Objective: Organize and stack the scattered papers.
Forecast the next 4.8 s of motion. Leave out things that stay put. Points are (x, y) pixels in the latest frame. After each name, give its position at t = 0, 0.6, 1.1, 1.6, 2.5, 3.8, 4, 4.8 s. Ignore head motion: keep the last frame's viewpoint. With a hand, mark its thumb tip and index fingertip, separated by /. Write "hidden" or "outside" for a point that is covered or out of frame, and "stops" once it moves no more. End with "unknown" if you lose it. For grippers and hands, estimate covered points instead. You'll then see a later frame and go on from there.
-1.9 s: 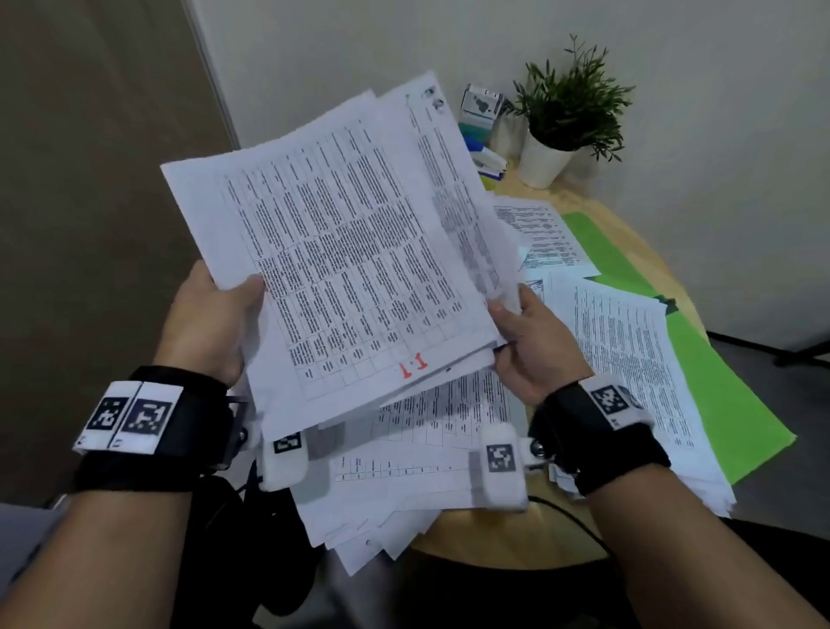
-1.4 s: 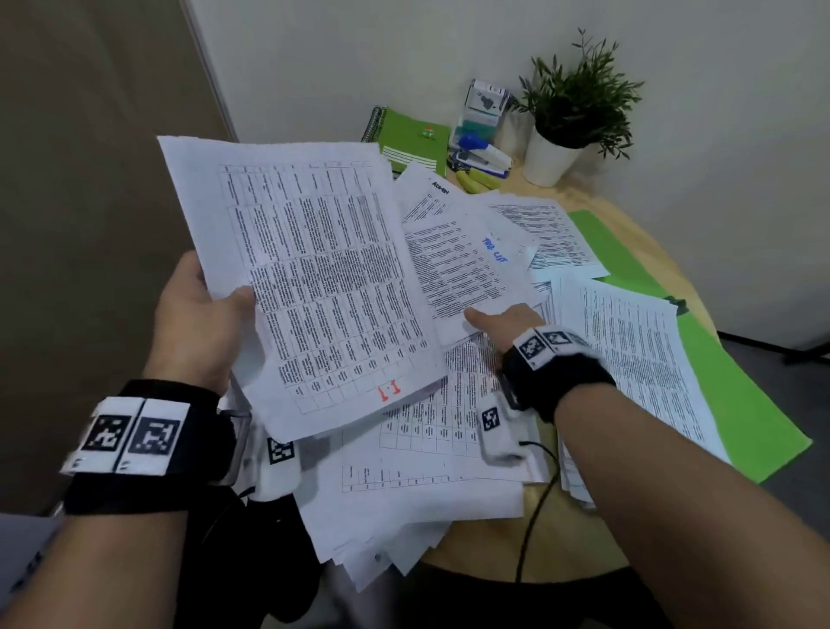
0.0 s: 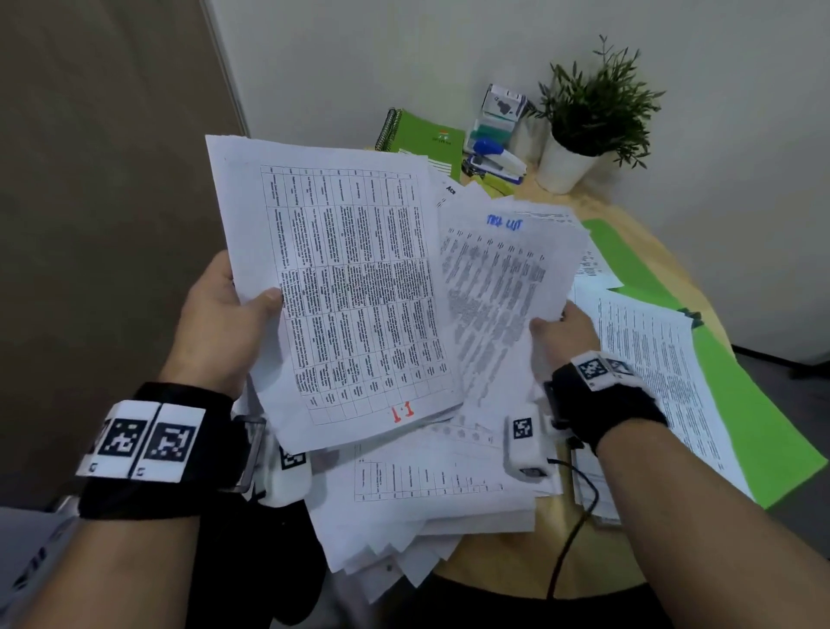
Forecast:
papers marked with red IT: (346, 285) (368, 297) (397, 278) (425, 295) (650, 379) (677, 361) stops
sheet with blue task list heading: (499, 305) (521, 331) (566, 272) hidden hidden hidden hidden hidden
unlabeled printed table sheets: hidden hidden hidden hidden (479, 350) (478, 328) (468, 298) (377, 319)
left hand: (277, 291)/(276, 248) (299, 294)/(309, 250) (303, 291)/(314, 241) (338, 299)/(332, 244) (598, 390)/(581, 327) (401, 295)/(387, 257) (385, 291)/(367, 252) (302, 301)/(312, 268)
right hand: (537, 323)/(534, 310) (576, 304)/(578, 305) (601, 259)/(597, 250) (559, 226)/(523, 250) (726, 407)/(727, 389) (544, 316)/(526, 305) (549, 286)/(543, 267) (531, 322)/(552, 298)

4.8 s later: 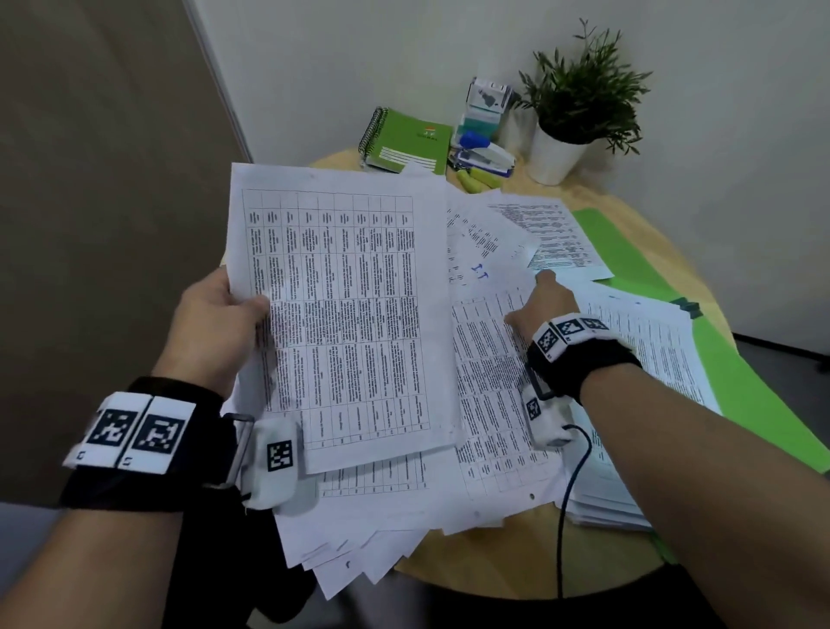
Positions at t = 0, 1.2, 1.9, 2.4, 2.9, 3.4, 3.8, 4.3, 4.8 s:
unlabeled printed table sheets: (344, 315) (365, 295) (323, 306) (402, 328) (546, 352) (666, 402) (680, 411) (645, 390) (645, 390)
papers marked HR: hidden hidden hidden hidden (286, 364) (286, 364) (286, 364) (286, 364) (381, 370)
left hand: (263, 298)/(274, 265) (280, 283)/(291, 260) (244, 285)/(245, 262) (311, 300)/(316, 279) (440, 341)/(440, 302) (599, 399)/(564, 348) (613, 389)/(583, 340) (393, 315)/(402, 290) (294, 308)/(296, 284)
right hand: (511, 315)/(533, 291) (512, 159)/(492, 190) (492, 365)/(499, 364) (507, 301)/(508, 290) (624, 385)/(620, 369) (712, 430)/(719, 422) (702, 420)/(726, 404) (514, 372)/(519, 356) (453, 378)/(454, 356)

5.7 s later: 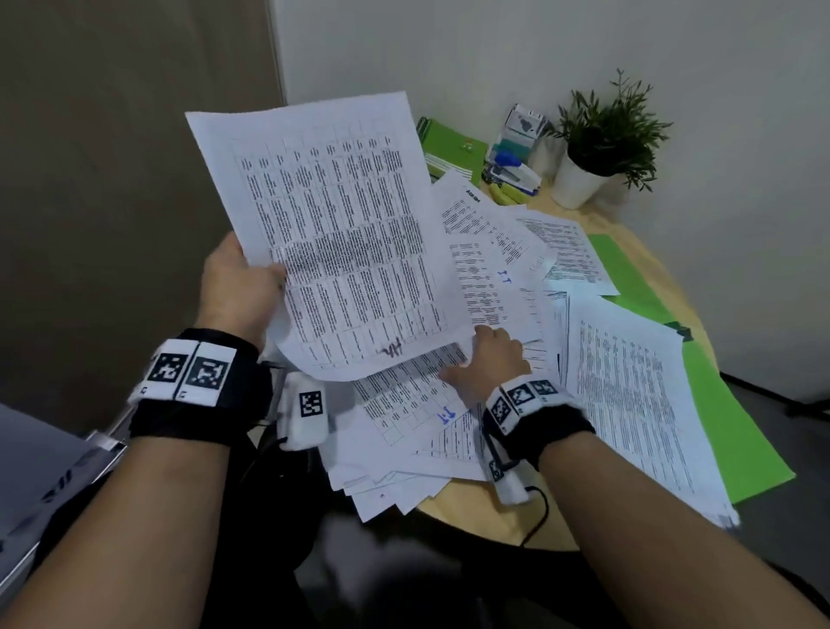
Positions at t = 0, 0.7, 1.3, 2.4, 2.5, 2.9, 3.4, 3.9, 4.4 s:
papers marked HR: (337, 240) (390, 242) (345, 249) (432, 305) (427, 303) (316, 250) (306, 241) (384, 237) (345, 227)
left hand: (282, 270)/(280, 229) (314, 268)/(319, 232) (301, 263)/(304, 228) (361, 293)/(378, 269) (354, 289)/(375, 266) (281, 263)/(281, 222) (271, 258)/(269, 210) (323, 264)/(325, 230) (308, 254)/(301, 210)
right hand: (439, 368)/(475, 340) (528, 285)/(516, 272) (490, 327)/(537, 315) (544, 200)/(548, 197) (542, 188)/(534, 194) (455, 310)/(481, 312) (457, 327)/(477, 320) (502, 309)/(506, 283) (472, 366)/(512, 353)

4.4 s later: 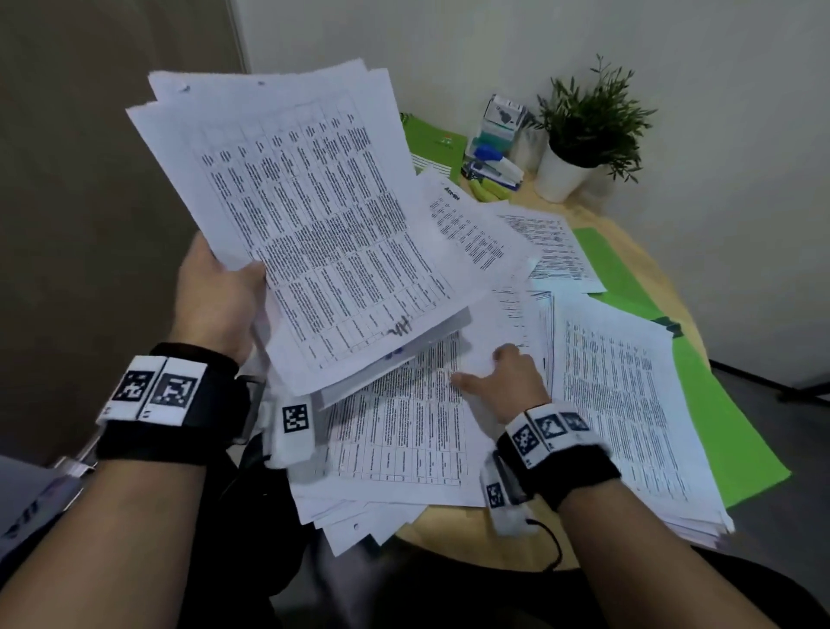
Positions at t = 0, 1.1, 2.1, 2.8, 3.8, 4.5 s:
papers marked HR: (311, 233) (467, 300) (764, 418) (610, 433) stops
printed sheets with folded corner: hidden hidden (446, 366) (446, 366) (465, 338) (355, 313)
left hand: (264, 268)/(255, 220) (355, 303)/(372, 263) (577, 399)/(556, 336) (552, 355)/(566, 330) (360, 300)/(349, 271) (291, 300)/(299, 253)
right hand: (452, 377)/(495, 360) (546, 275)/(538, 270) (678, 423)/(704, 403) (674, 403)/(675, 390) (522, 341)/(518, 324) (476, 344)/(519, 328)

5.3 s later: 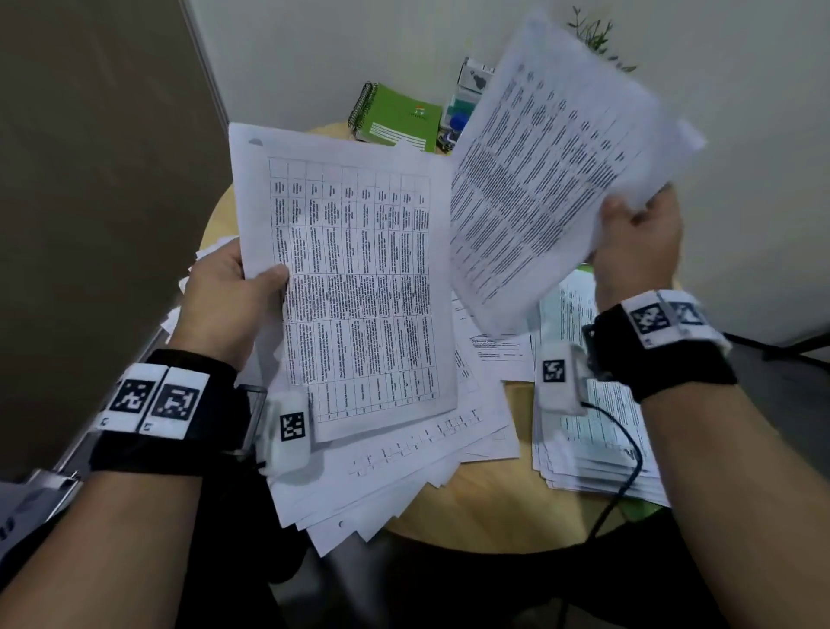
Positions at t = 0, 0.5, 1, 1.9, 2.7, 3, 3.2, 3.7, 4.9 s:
printed sheets with folded corner: (353, 285) (386, 285) (363, 267) (365, 288) (330, 288) (346, 258) (339, 259) (323, 272) (447, 272)
left hand: (285, 268)/(297, 242) (304, 263)/(311, 224) (280, 258)/(295, 233) (276, 255)/(281, 240) (260, 275)/(267, 224) (260, 270)/(261, 222) (259, 270)/(258, 227) (256, 259)/(245, 220) (351, 280)/(343, 233)
right hand: (613, 196)/(621, 169) (546, 196)/(533, 160) (476, 198)/(459, 160) (462, 215)/(453, 212) (503, 301)/(500, 306) (473, 281)/(477, 274) (449, 288)/(442, 294) (469, 345)/(473, 335) (521, 299)/(516, 271)

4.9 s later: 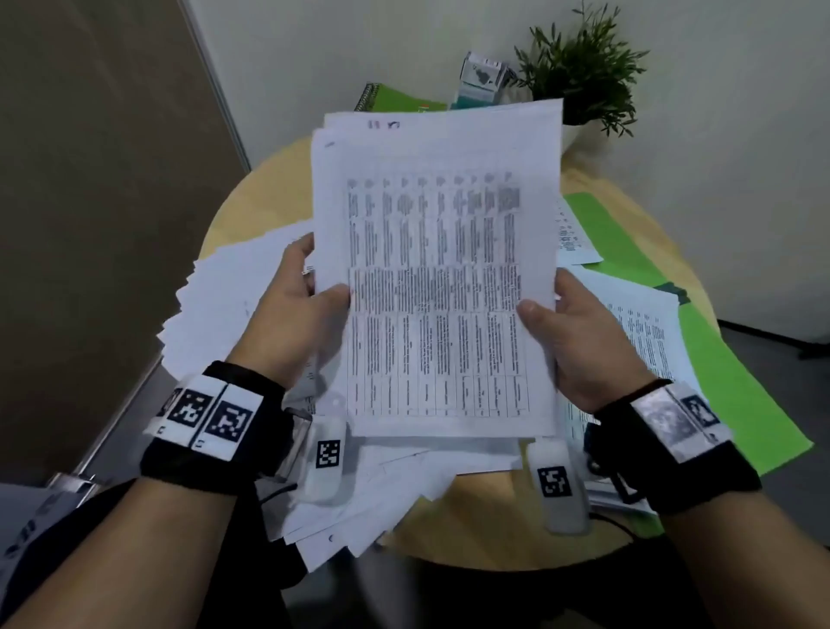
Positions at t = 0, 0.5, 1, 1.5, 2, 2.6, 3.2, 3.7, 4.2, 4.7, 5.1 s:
printed sheets with folded corner: (438, 279) (598, 367) (636, 393) (631, 397) stops
papers marked with black IT: hidden (394, 315) (394, 315) (394, 315) (375, 304) (404, 289) (290, 227) (325, 241) (296, 258) (306, 247) (320, 211)
printed text sheet: hidden hidden hidden hidden hidden hidden (465, 319) (465, 319) (465, 319) (466, 309) (500, 140)
left hand: (340, 288)/(331, 240) (524, 358)/(519, 306) (610, 388)/(571, 325) (463, 305)/(478, 280) (317, 273)/(326, 252) (322, 281)/(293, 214) (219, 251)/(212, 226) (242, 258)/(246, 225) (229, 270)/(235, 241) (234, 251)/(244, 230) (226, 238)/(240, 205)
right hand: (517, 305)/(513, 276) (674, 370)/(672, 354) (682, 397)/(707, 382) (637, 353)/(642, 340) (435, 329)/(482, 305) (523, 244)/(518, 233) (405, 380)/(451, 339) (480, 268)/(467, 251) (458, 278)/(463, 268) (470, 253)/(469, 249) (571, 135)/(564, 137)

